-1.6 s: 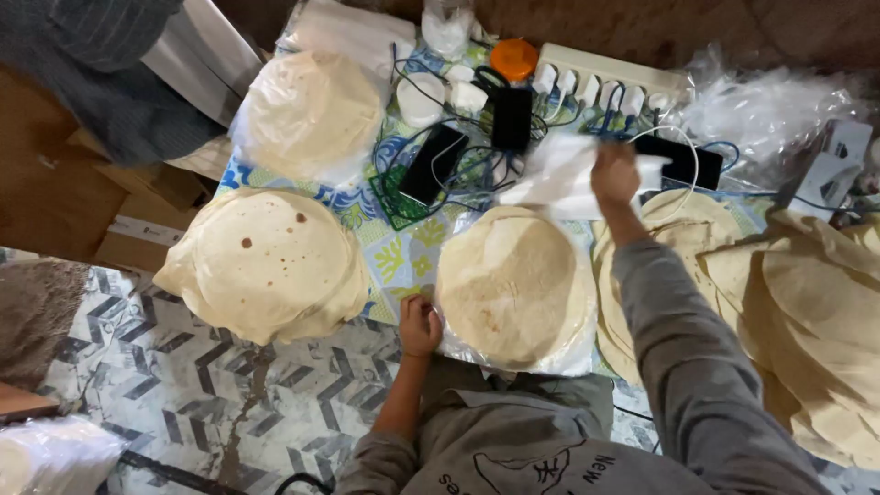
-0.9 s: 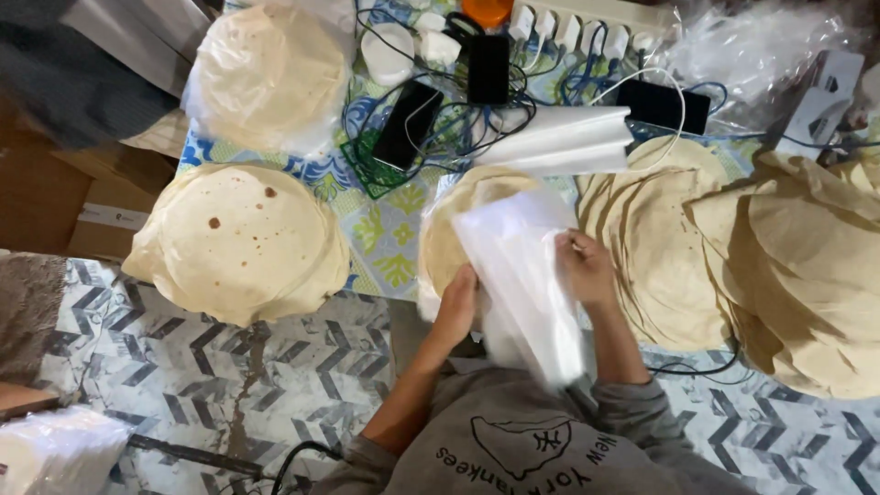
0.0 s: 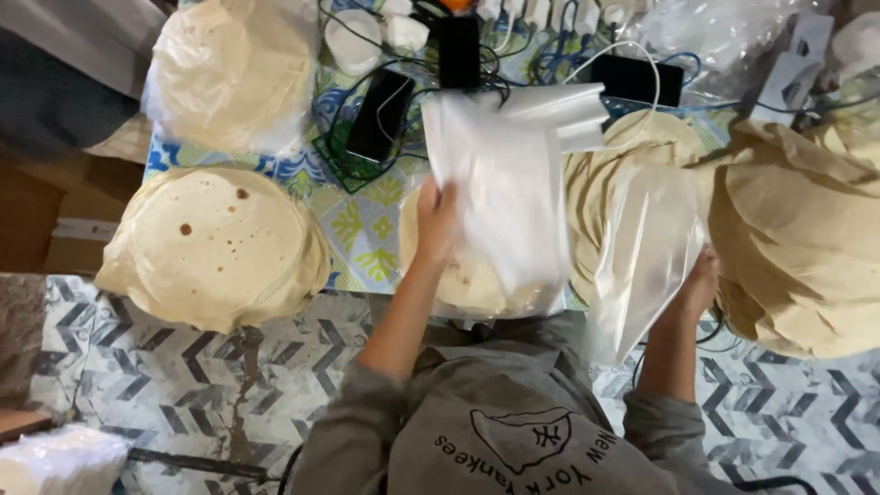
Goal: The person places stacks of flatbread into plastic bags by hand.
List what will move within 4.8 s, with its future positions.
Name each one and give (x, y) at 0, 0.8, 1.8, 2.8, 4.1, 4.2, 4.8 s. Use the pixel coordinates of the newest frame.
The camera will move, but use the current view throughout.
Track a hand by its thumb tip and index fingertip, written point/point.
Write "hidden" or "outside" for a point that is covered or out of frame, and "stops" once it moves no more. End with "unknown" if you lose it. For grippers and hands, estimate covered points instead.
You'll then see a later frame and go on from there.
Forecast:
clear plastic sheet: (646, 258) (567, 274) (487, 261) (455, 224) (475, 227) stops
clear plastic sheet: (502, 199) (516, 91) (516, 91) hidden hidden hidden hidden
left hand: (453, 185)/(455, 175) (525, 298)/(532, 293) (486, 274)/(476, 284) (395, 227)/(392, 224) (409, 266)/(404, 258) (412, 262)/(405, 252) (420, 256)/(421, 249)
right hand: (709, 247)/(698, 238) (616, 250)/(596, 243) (516, 286)/(514, 285) (534, 221)/(551, 204) (558, 264)/(565, 263) (563, 261)/(568, 260) (556, 262)/(564, 262)

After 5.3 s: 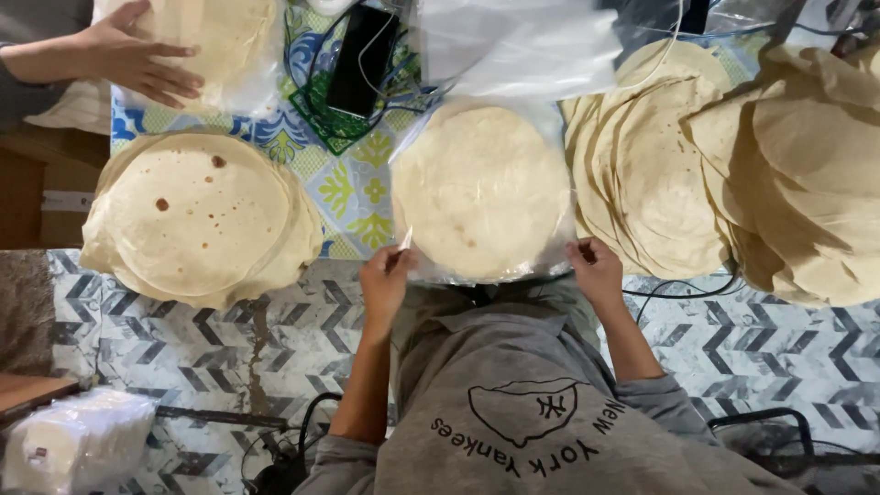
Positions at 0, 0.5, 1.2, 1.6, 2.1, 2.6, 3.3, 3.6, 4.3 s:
round flatbread with dark brown spots: hidden hidden hidden (839, 168) (839, 168) (839, 168) (833, 174) (674, 174) (478, 195)
left hand: (407, 255)/(406, 248) (402, 225)/(397, 205) (361, 198)/(353, 180) (344, 228)/(339, 221) (348, 225)/(344, 220) (345, 226)/(341, 222) (339, 231)/(336, 225) (445, 251)/(429, 208) (404, 206)/(402, 207)
right hand: (570, 246)/(571, 250) (560, 198)/(567, 192) (554, 151)/(591, 121) (744, 191)/(805, 146) (604, 190)/(656, 155) (606, 154)/(645, 132) (875, 208)/outside (778, 253)/(780, 240) (558, 167)/(562, 157)

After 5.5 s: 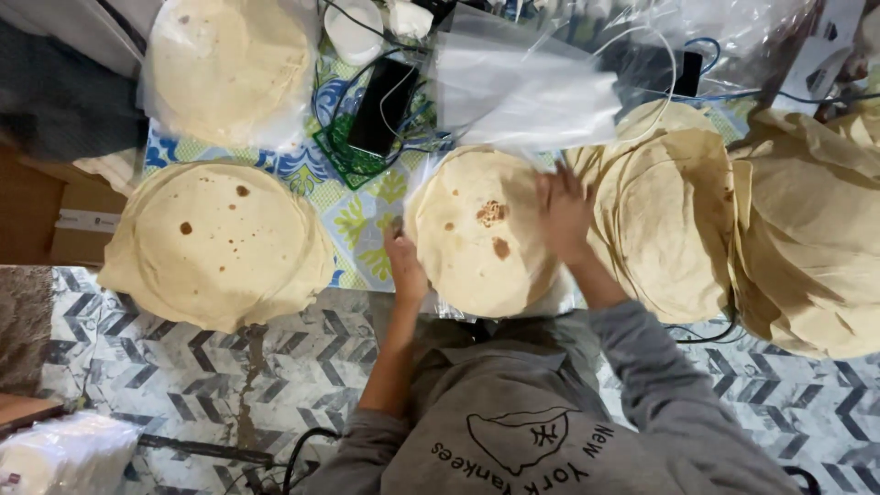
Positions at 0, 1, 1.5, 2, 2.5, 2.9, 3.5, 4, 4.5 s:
clear plastic sheet: hidden (567, 127) (640, 100) (483, 222) (492, 226) (489, 220) (486, 227) stops
left hand: (402, 239)/(391, 222) (483, 271)/(474, 243) (470, 265)/(445, 231) (422, 231)/(420, 233) (413, 218)/(395, 213) (418, 257)/(391, 236) (427, 289)/(407, 271) (430, 304)/(413, 288) (479, 238)/(470, 209)
right hand: (541, 182)/(547, 168) (548, 162)/(560, 159) (589, 153)/(583, 159) (519, 229)/(524, 212) (580, 262)/(589, 254) (588, 263)/(591, 265) (568, 274)/(571, 280) (581, 288)/(584, 288) (487, 241)/(490, 209)

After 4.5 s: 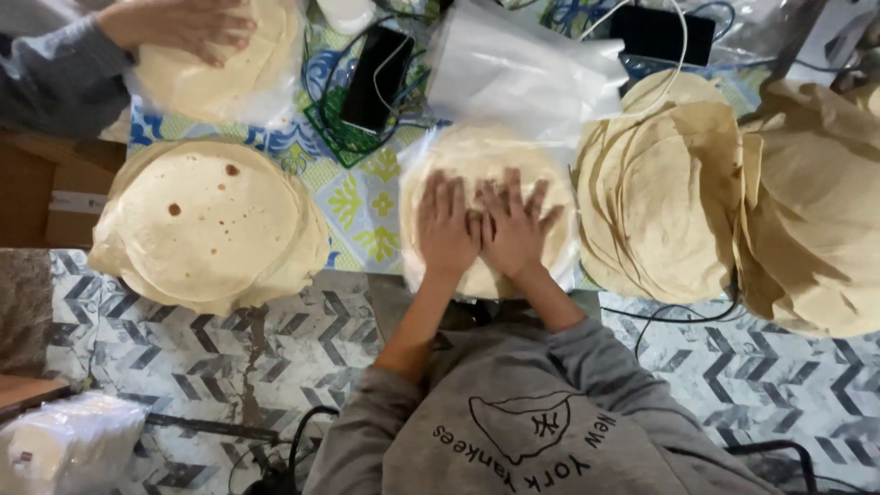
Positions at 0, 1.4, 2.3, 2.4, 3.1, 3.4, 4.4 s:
pale creased flatbread with small speckles: (671, 197) (671, 197) (677, 180) (675, 182) (669, 185) (672, 181) (590, 358)
left hand: (477, 212)/(468, 183) (490, 172)/(478, 139) (365, 240)/(364, 231) (366, 238)/(364, 229) (365, 236)/(361, 227) (357, 245)/(354, 236) (501, 348)/(517, 285)
right hand: (486, 216)/(488, 183) (490, 171)/(494, 136) (715, 157)/(759, 135) (709, 163)/(742, 158) (684, 156)/(715, 121) (693, 160)/(711, 141) (671, 414)/(647, 394)

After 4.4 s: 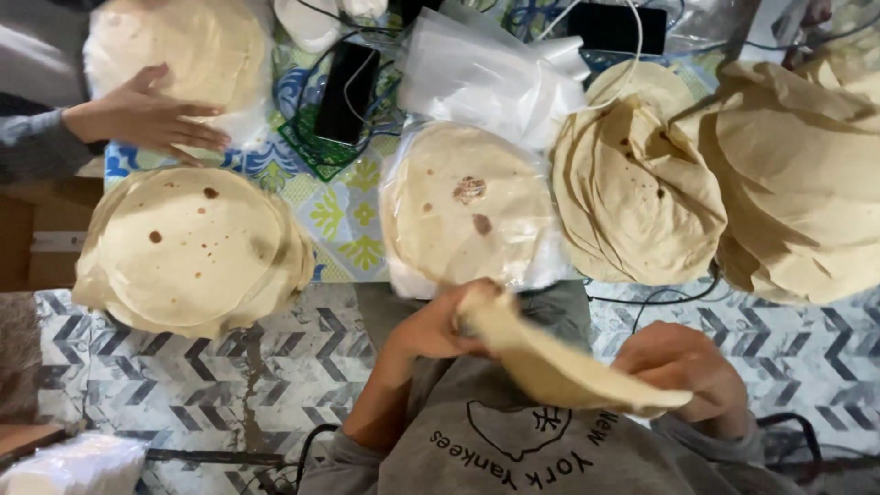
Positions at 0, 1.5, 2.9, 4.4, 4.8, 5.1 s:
pale creased flatbread with small speckles: (564, 360) (462, 205) (463, 183) (461, 199) stops
left hand: (483, 356)/(493, 292) (434, 236)/(406, 201) (409, 219)/(397, 207) (397, 230)/(374, 223) (415, 250)/(368, 221) (412, 248)/(379, 221)
right hand: (649, 408)/(624, 389) (522, 203)/(539, 178) (512, 212)/(508, 213) (497, 257)/(505, 246) (498, 258)/(493, 260) (497, 249)/(487, 250)

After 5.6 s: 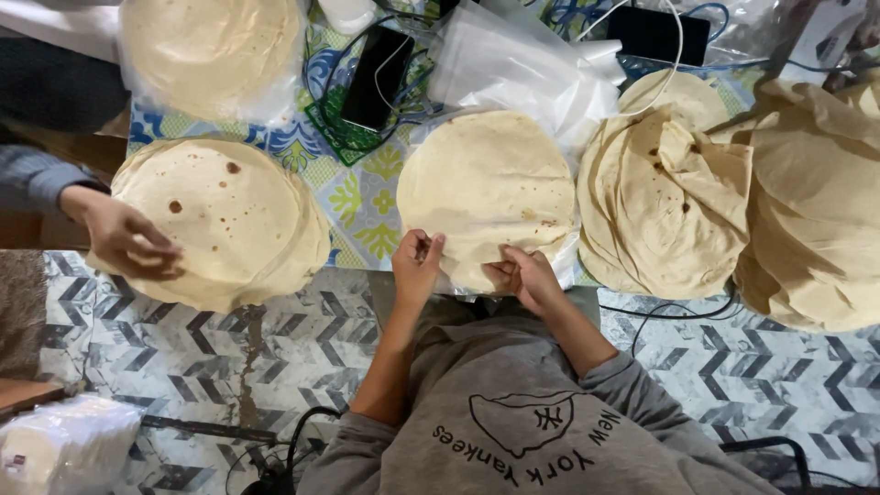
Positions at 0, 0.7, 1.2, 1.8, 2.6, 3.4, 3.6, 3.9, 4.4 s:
clear plastic sheet: hidden hidden (529, 82) (529, 82) (536, 82) (580, 121) (559, 153) (632, 191) (544, 220)
left hand: (440, 237)/(432, 244) (433, 242)/(424, 261) (440, 242)/(431, 238) (440, 247)/(403, 241) (408, 216)/(401, 199) (399, 225)/(398, 216) (492, 249)/(474, 221) (578, 317)/(559, 245) (500, 276)/(497, 266)
right hand: (509, 247)/(498, 250) (544, 232)/(559, 233) (544, 226)/(556, 226) (548, 234)/(569, 204) (546, 145)/(570, 132) (613, 179)/(617, 165) (598, 198)/(614, 184) (606, 251)/(622, 233) (506, 257)/(509, 254)

